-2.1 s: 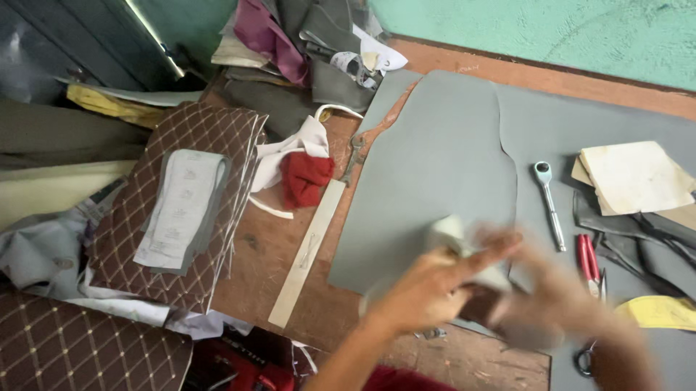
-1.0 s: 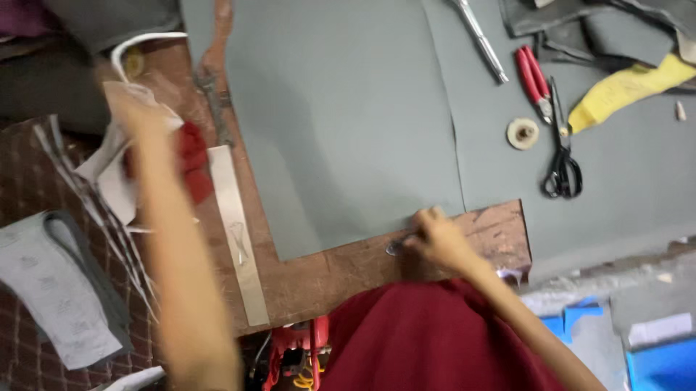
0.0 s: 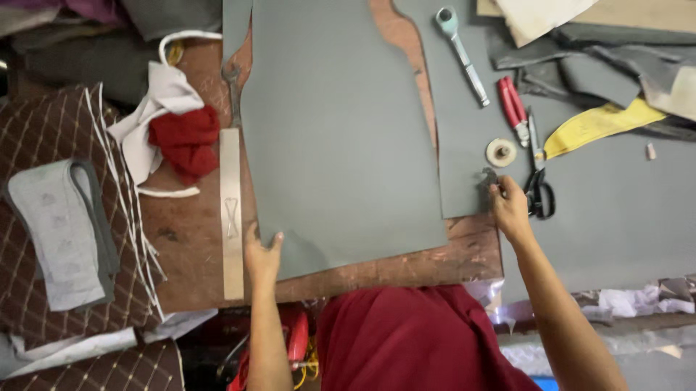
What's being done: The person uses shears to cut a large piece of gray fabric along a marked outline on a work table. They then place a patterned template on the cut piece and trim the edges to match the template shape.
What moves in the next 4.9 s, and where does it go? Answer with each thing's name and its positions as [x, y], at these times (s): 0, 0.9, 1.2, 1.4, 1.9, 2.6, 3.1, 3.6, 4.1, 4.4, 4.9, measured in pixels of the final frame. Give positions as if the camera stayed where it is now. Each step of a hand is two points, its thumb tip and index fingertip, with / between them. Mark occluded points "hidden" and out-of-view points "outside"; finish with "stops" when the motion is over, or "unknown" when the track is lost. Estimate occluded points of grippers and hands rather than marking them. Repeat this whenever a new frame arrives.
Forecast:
gray fabric panel with white printed backing: [339, 125] [381, 111] [386, 111] [387, 106] [366, 127] [379, 127] [379, 124] [363, 102] [360, 73] [350, 67] [350, 75]
left hand: [282, 234]/[258, 217] [362, 179]/[349, 149] [374, 173]/[363, 138] [356, 159]/[334, 133] [345, 179]/[328, 149] [356, 175]/[341, 147] [356, 177]/[343, 148] [337, 90]/[326, 65] [306, 35]/[296, 16] [300, 34]/[293, 14] [289, 52]/[304, 17]
right hand: [491, 186]/[494, 180] [435, 227]/[440, 224] [438, 234]/[450, 230] [438, 238]/[454, 235] [429, 250]/[433, 251] [425, 256]/[432, 256] [394, 228]/[400, 196] [385, 223]/[392, 180] [386, 221]/[389, 185] stops

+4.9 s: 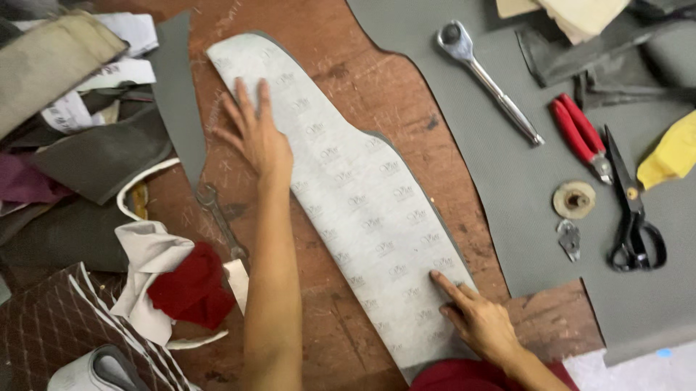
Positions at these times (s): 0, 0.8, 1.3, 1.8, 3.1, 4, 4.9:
gray fabric panel with white printed backing: [348, 195] [356, 191] [349, 183] [348, 189] [341, 183] [342, 181] [352, 187]
left hand: [261, 135]/[262, 86] [286, 75]/[262, 50] [315, 103]/[285, 79] [362, 154]/[358, 129] [291, 176]/[269, 160] [368, 176]/[364, 151] [392, 176]/[373, 149]
right hand: [442, 311]/[434, 269] [448, 310]/[440, 272] [442, 310]/[433, 269] [442, 312]/[432, 270] [444, 306]/[435, 270] [443, 307]/[432, 270] [628, 255]/[648, 236]

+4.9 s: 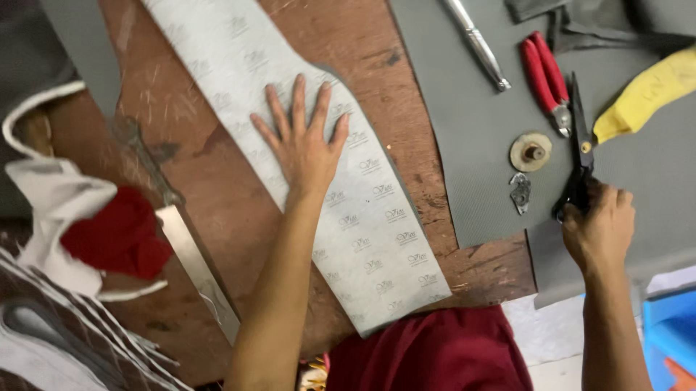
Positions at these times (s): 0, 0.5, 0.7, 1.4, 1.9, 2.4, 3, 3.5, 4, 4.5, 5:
black-handled shears: [584, 154] [536, 188] [428, 183] [412, 171] [404, 162] [403, 157] [399, 149] [404, 138] [407, 118] [415, 99] [404, 99]
right hand: [571, 210]/[591, 192] [537, 244]/[530, 225] [450, 228]/[445, 216] [439, 211]/[428, 203] [429, 204]/[422, 198] [427, 198]/[420, 192] [425, 189]/[419, 184] [433, 171]/[424, 168] [443, 149]/[435, 150] [451, 120]/[443, 122] [440, 122]/[429, 123]

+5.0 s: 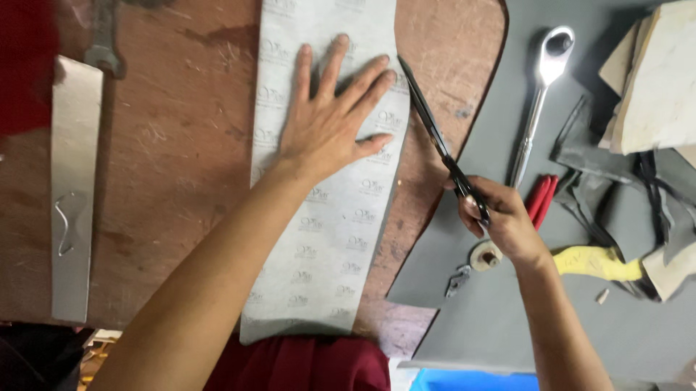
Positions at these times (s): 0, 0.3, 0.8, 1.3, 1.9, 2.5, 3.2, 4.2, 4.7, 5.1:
gray fabric panel with white printed backing: [332, 100] [332, 100] [332, 100] [332, 100] [332, 100] [332, 100] [332, 100] [332, 100] [330, 86] [331, 81]
black-handled shears: [446, 154] [431, 149] [423, 142] [409, 143] [395, 148] [387, 135] [384, 117] [462, 119] [447, 122] [443, 114]
left hand: [392, 142]/[389, 72] [390, 121]/[385, 59] [376, 66]/[377, 27] [381, 67]/[380, 23] [380, 70]/[385, 24] [360, 50]/[376, 22] [359, 52]/[375, 22] [375, 37]/outside outside outside
right hand: [462, 197]/[446, 188] [447, 196]/[431, 190] [431, 190]/[421, 180] [413, 192]/[403, 185] [390, 194]/[381, 195] [380, 176]/[374, 171] [379, 159]/[365, 156] [435, 158]/[423, 161] [429, 166]/[422, 162] [424, 159]/[419, 155]

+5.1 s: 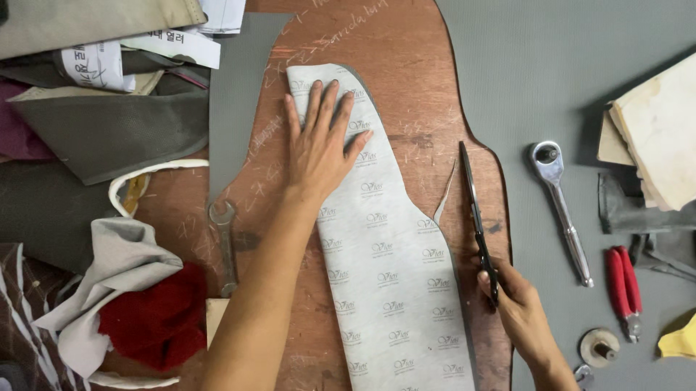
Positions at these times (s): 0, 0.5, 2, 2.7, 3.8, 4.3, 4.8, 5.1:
black-handled shears: [478, 230] [477, 232] [489, 206] [489, 206] [460, 219] [419, 192] [412, 185] [412, 186]
left hand: [369, 135]/[347, 95] [385, 153]/[358, 103] [372, 137]/[354, 98] [385, 150]/[359, 103] [374, 132]/[363, 96] [372, 132]/[358, 92] [371, 129]/[356, 90] [369, 120]/[354, 85]
right hand: [480, 274]/[475, 267] [482, 276]/[474, 267] [369, 358]/[396, 301] [417, 349]/[422, 309] [477, 262]/[459, 257] [442, 232]/[428, 231] [429, 224]/[417, 223] [429, 223]/[416, 221]

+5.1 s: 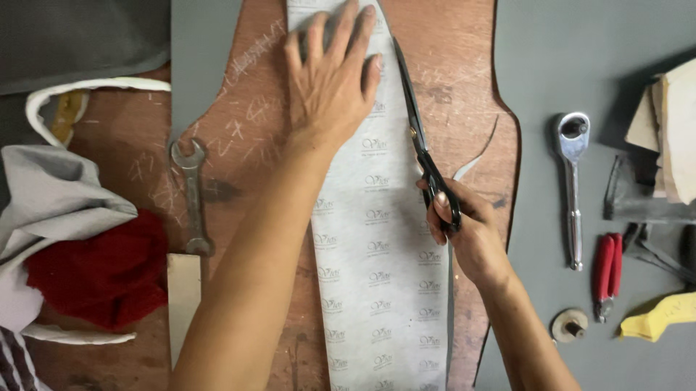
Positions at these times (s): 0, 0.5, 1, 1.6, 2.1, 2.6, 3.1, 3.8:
black-handled shears: [421, 147] [421, 128] [429, 110] [438, 95] [453, 59] [466, 30] [463, 0] outside
right hand: [436, 193]/[418, 187] [437, 177]/[422, 173] [447, 151]/[432, 154] [459, 132]/[445, 135] [496, 94]/[492, 114] [564, 65]/[497, 49] [520, 19]/[511, 11] outside

